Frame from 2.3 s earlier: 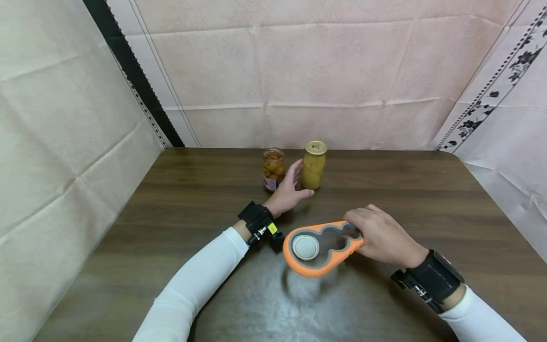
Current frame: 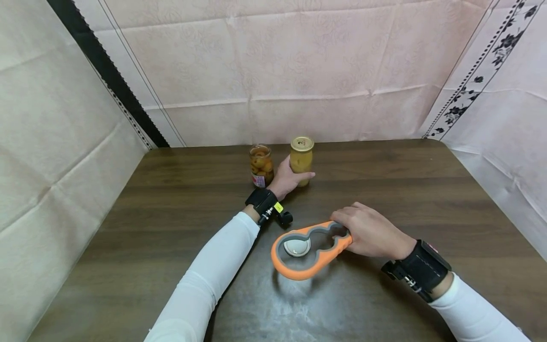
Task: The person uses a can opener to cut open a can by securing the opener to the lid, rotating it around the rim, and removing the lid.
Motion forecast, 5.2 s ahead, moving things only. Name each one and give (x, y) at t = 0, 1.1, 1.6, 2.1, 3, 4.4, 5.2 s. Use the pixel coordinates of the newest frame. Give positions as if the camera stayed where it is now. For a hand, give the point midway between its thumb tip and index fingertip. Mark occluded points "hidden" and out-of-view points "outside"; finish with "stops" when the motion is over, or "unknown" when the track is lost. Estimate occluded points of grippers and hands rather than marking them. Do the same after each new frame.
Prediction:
orange and gray jar opener: (318, 244) (318, 245) (318, 246) (318, 246) (317, 248) (306, 255) (289, 242)
glass jar of yellow fruit: (301, 162) (295, 178) (291, 185) (284, 193) (271, 208) (260, 228) (261, 230)
gold jar lid: (302, 143) (295, 158) (290, 166) (284, 174) (269, 189) (257, 211) (258, 211)
left hand: (308, 164) (303, 180) (299, 189) (294, 198) (282, 213) (273, 234) (275, 237)
right hand: (334, 236) (333, 237) (332, 237) (332, 237) (332, 239) (320, 240) (302, 223)

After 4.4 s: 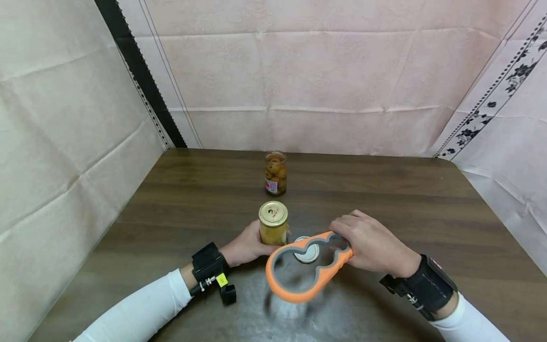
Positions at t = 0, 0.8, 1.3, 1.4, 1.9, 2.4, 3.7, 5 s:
orange and gray jar opener: (317, 259) (302, 244) (293, 234) (291, 232) (281, 223) (275, 218) (274, 216) (274, 214)
left hand: (285, 237) (287, 239) (297, 235) (301, 230) (293, 228) (289, 228) (289, 230) (290, 236)
right hand: (332, 245) (316, 227) (312, 219) (311, 216) (304, 210) (296, 209) (295, 199) (296, 208)

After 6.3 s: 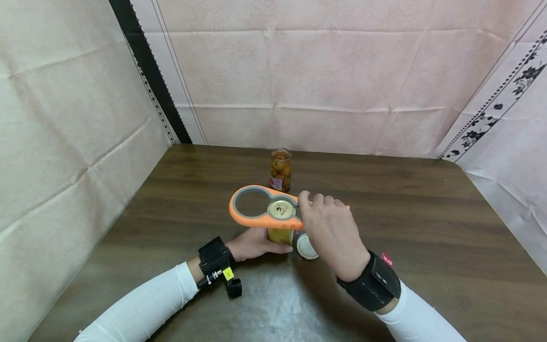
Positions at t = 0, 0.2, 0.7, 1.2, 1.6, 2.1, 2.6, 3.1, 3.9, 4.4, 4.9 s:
right hand: (310, 203) (305, 210) (310, 211) (309, 209) (308, 208) (306, 207) (306, 204) (302, 200) stops

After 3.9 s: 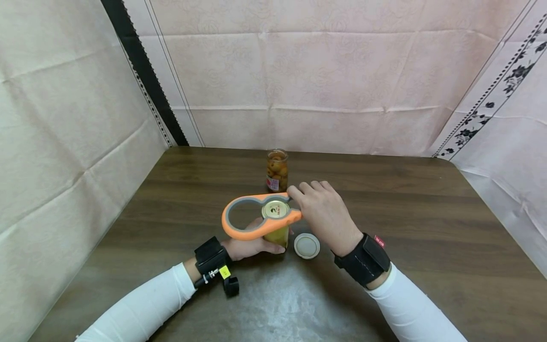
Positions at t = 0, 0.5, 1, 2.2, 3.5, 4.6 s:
right hand: (295, 200) (293, 198) (294, 198) (300, 202) (301, 210) (301, 207)

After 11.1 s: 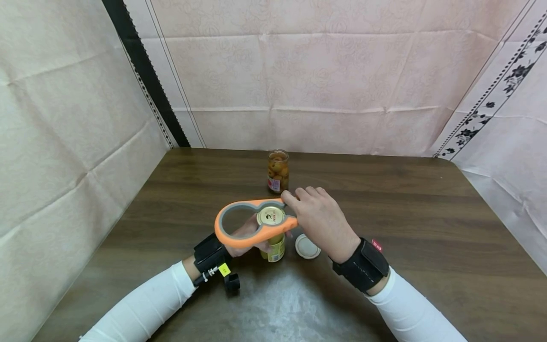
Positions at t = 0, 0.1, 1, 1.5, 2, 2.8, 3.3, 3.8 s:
orange and gray jar opener: (269, 219) (269, 219) (268, 221) (269, 220) (269, 219) (271, 214) (274, 207) (278, 198)
gold jar lid: (271, 217) (270, 217) (269, 219) (269, 218) (270, 217) (272, 212) (275, 209) (279, 205)
right hand: (291, 205) (289, 207) (288, 207) (288, 214) (283, 220) (287, 216) (289, 216) (292, 222)

